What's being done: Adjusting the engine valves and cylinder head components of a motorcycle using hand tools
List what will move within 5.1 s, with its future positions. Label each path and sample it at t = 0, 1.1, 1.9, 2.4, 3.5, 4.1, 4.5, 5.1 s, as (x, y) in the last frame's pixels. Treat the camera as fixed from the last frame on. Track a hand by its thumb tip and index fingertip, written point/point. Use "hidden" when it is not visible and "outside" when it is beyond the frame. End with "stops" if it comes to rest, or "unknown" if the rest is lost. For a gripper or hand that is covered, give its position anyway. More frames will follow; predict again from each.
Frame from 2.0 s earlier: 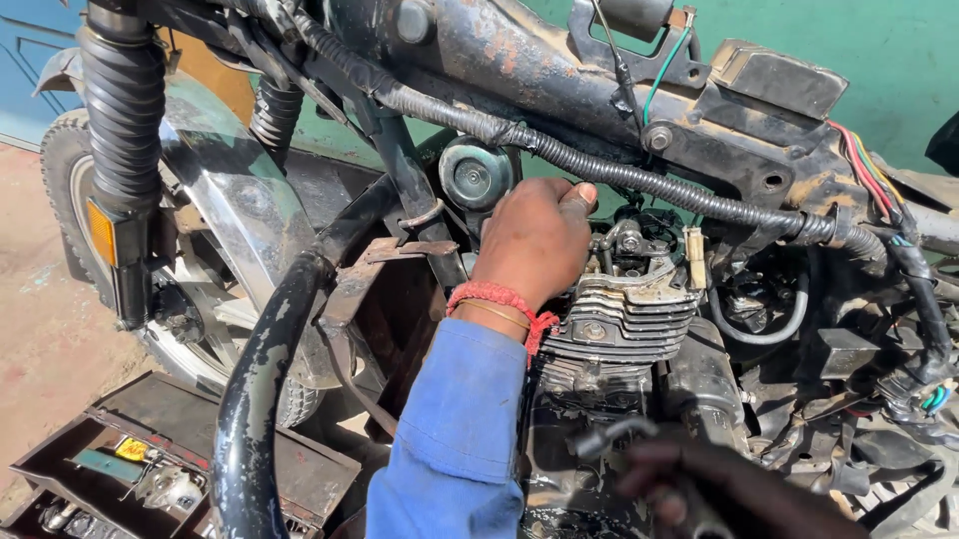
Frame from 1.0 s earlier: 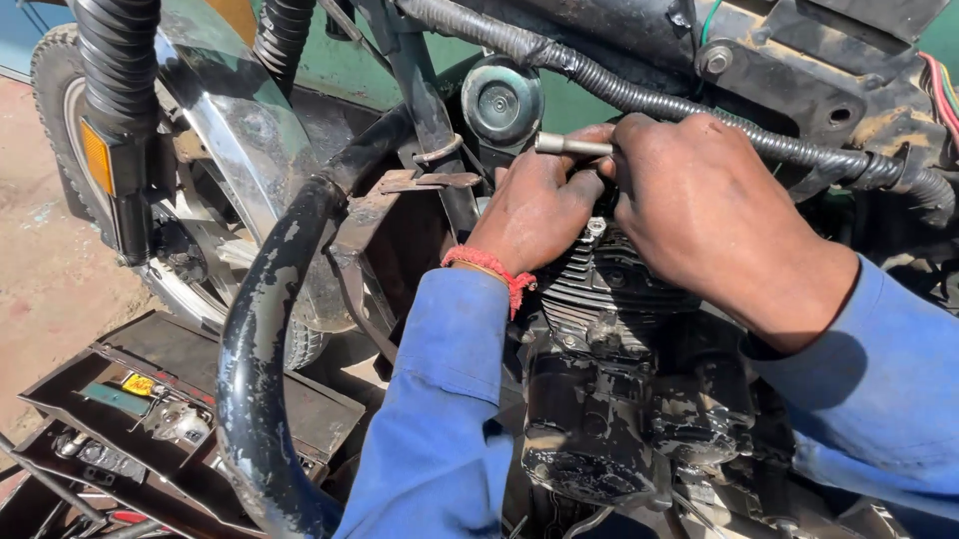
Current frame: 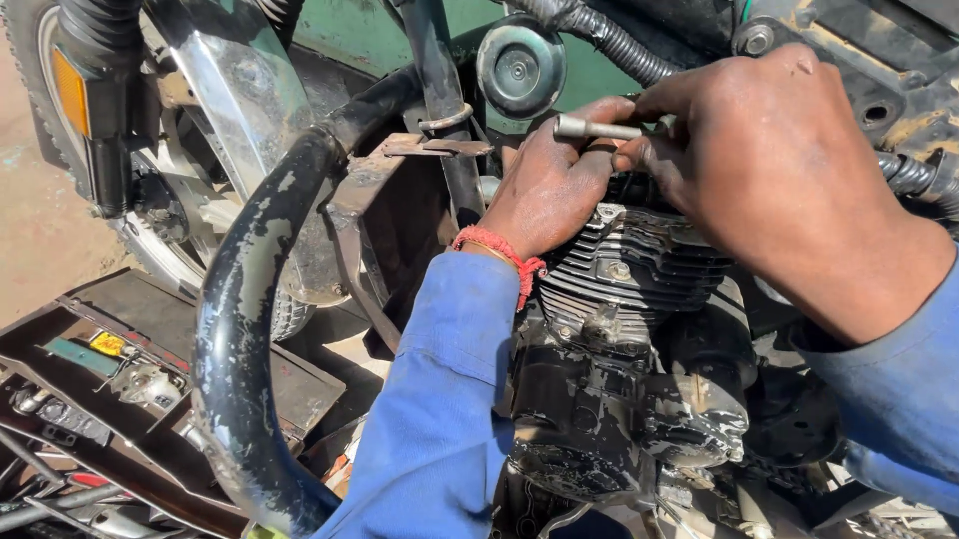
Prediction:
Y-shaped three-way socket wrench: (635, 133) (631, 157) (632, 171) (645, 161) (645, 149) (635, 144) (640, 151) (631, 157)
left hand: (609, 149)/(653, 135) (609, 153)/(632, 131) (578, 130)/(617, 132) (613, 105)/(623, 138) (615, 106)/(603, 152) (608, 99)/(606, 164) (612, 89)/(603, 165) (600, 84)/(603, 148)
right hand: (645, 149)/(652, 112) (631, 163)/(637, 140) (680, 147)/(673, 142) (718, 137)/(679, 146) (699, 135)/(702, 148) (693, 128)/(694, 142) (719, 146)/(662, 129) (702, 146)/(702, 143)

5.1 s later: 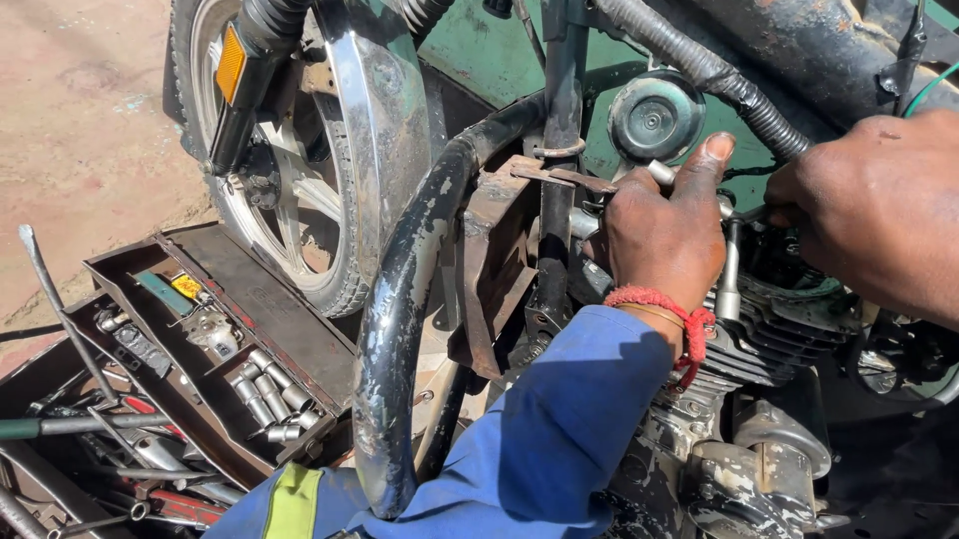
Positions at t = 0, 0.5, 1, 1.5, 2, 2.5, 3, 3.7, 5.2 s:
Y-shaped three-way socket wrench: (731, 214) (736, 218) (749, 200) (783, 204) (794, 224) (812, 216) (824, 222) (875, 207) (771, 213)
left hand: (718, 140)/(700, 200) (753, 138)/(694, 225) (759, 132)/(687, 224) (809, 176)/(729, 260) (826, 229)/(783, 204) (843, 222)/(801, 196) (856, 218)/(809, 209) (920, 196)/(886, 173) (745, 248)/(751, 191)
right hand: (799, 217)/(797, 214) (762, 257)/(779, 213) (755, 301)/(773, 222) (821, 260)/(822, 225) (850, 281)/(838, 253) (879, 263)/(878, 236) (893, 253)/(888, 255) outside (770, 210)/(766, 207)

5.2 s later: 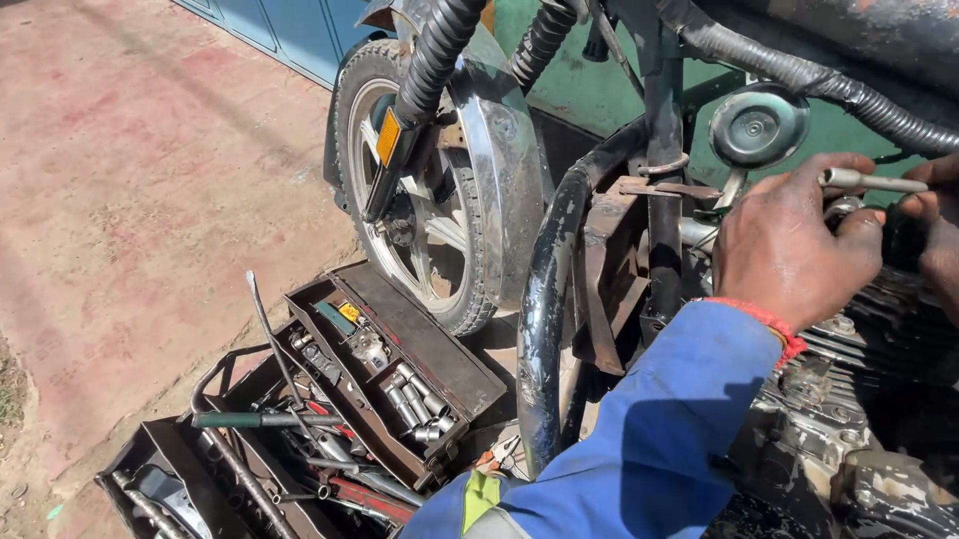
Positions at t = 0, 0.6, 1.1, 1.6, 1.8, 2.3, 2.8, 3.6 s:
Y-shaped three-way socket wrench: (917, 187) (926, 188) (888, 176) (852, 172) (848, 173) (888, 198) (884, 173) (905, 178)
left hand: (863, 220)/(866, 165) (873, 221)/(913, 184) (857, 216)/(888, 175) (850, 214)/(865, 190) (856, 205)/(843, 210) (871, 215)/(881, 197) (848, 216)/(844, 223) (867, 218)/(872, 204)
right hand: (914, 184)/(910, 182) (891, 196)/(905, 188) (895, 185)/(922, 184) (895, 190)/(939, 201) (897, 203)/(942, 193) (875, 208)/(909, 196) (875, 177)/(901, 179) (891, 192)/(915, 185)

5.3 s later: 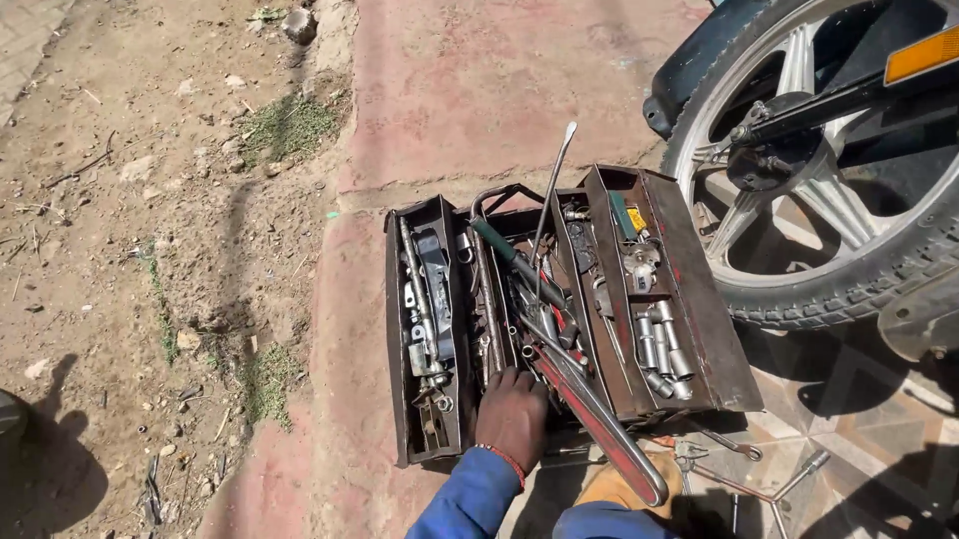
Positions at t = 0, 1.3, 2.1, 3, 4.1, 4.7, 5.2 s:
left hand: (530, 410)/(536, 401) (545, 369)/(562, 364) unknown
right hand: (692, 496)/(686, 491) (596, 400)/(589, 397) unknown

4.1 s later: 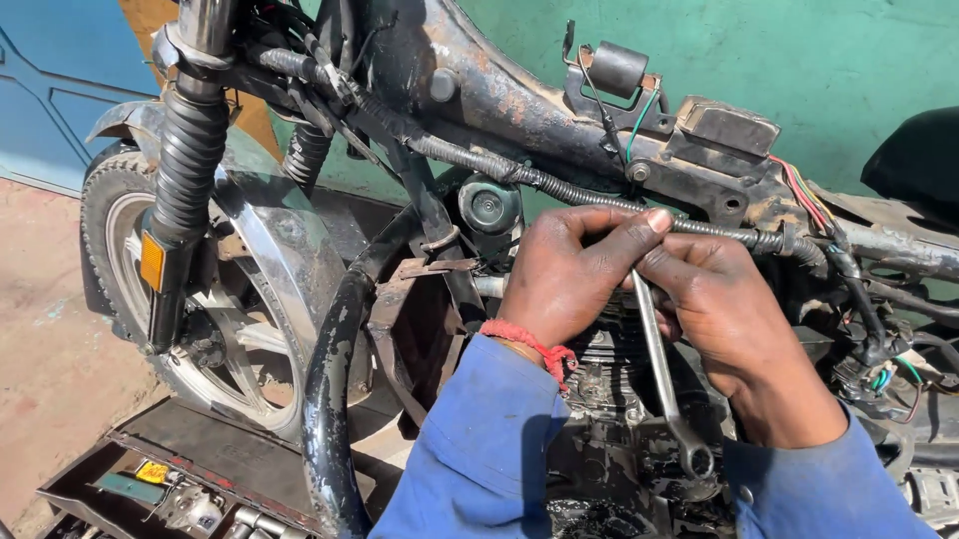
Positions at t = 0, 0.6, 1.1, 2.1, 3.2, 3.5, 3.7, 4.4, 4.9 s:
double-ended ring spanner: (656, 352) (652, 243) (591, 273) (614, 271) (652, 299) (746, 285) (792, 278) (624, 293) (743, 290)
left hand: (666, 221)/(666, 233) (565, 240)/(597, 233) (570, 271)/(586, 250) (563, 273)/(588, 250) (621, 288)/(642, 250) (611, 279)/(647, 255) (616, 281)/(656, 253) (621, 267)/(643, 256) (604, 278)/(643, 249)
right hand: (626, 242)/(649, 291) (671, 244)/(645, 263) (547, 295)/(562, 322) (620, 282)/(616, 303) (638, 345)/(625, 340) (789, 274)/(765, 303) (878, 261)/(838, 281) (584, 327)/(578, 307) (784, 291)/(759, 302)

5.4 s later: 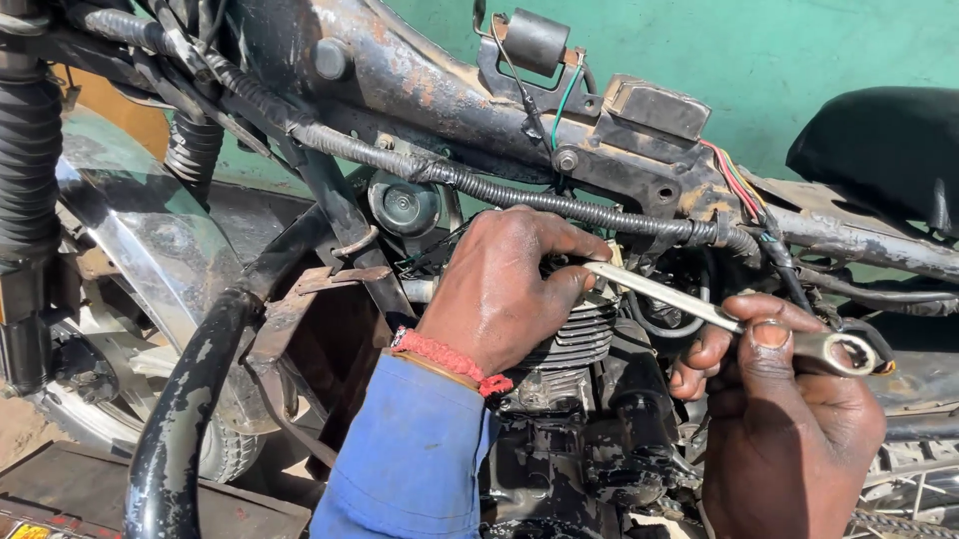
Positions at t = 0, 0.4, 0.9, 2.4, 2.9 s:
double-ended ring spanner: (701, 310) (724, 301) (723, 279) (625, 308) (708, 291)
left hand: (583, 277)/(608, 254) (588, 277)/(617, 242) (585, 291)/(607, 262) (577, 308)/(610, 248) (546, 276)/(600, 231)
right hand: (767, 319)/(732, 311) (784, 329)/(767, 272) (772, 283)/(772, 262) (603, 337)/(549, 341) (746, 284)/(728, 310)

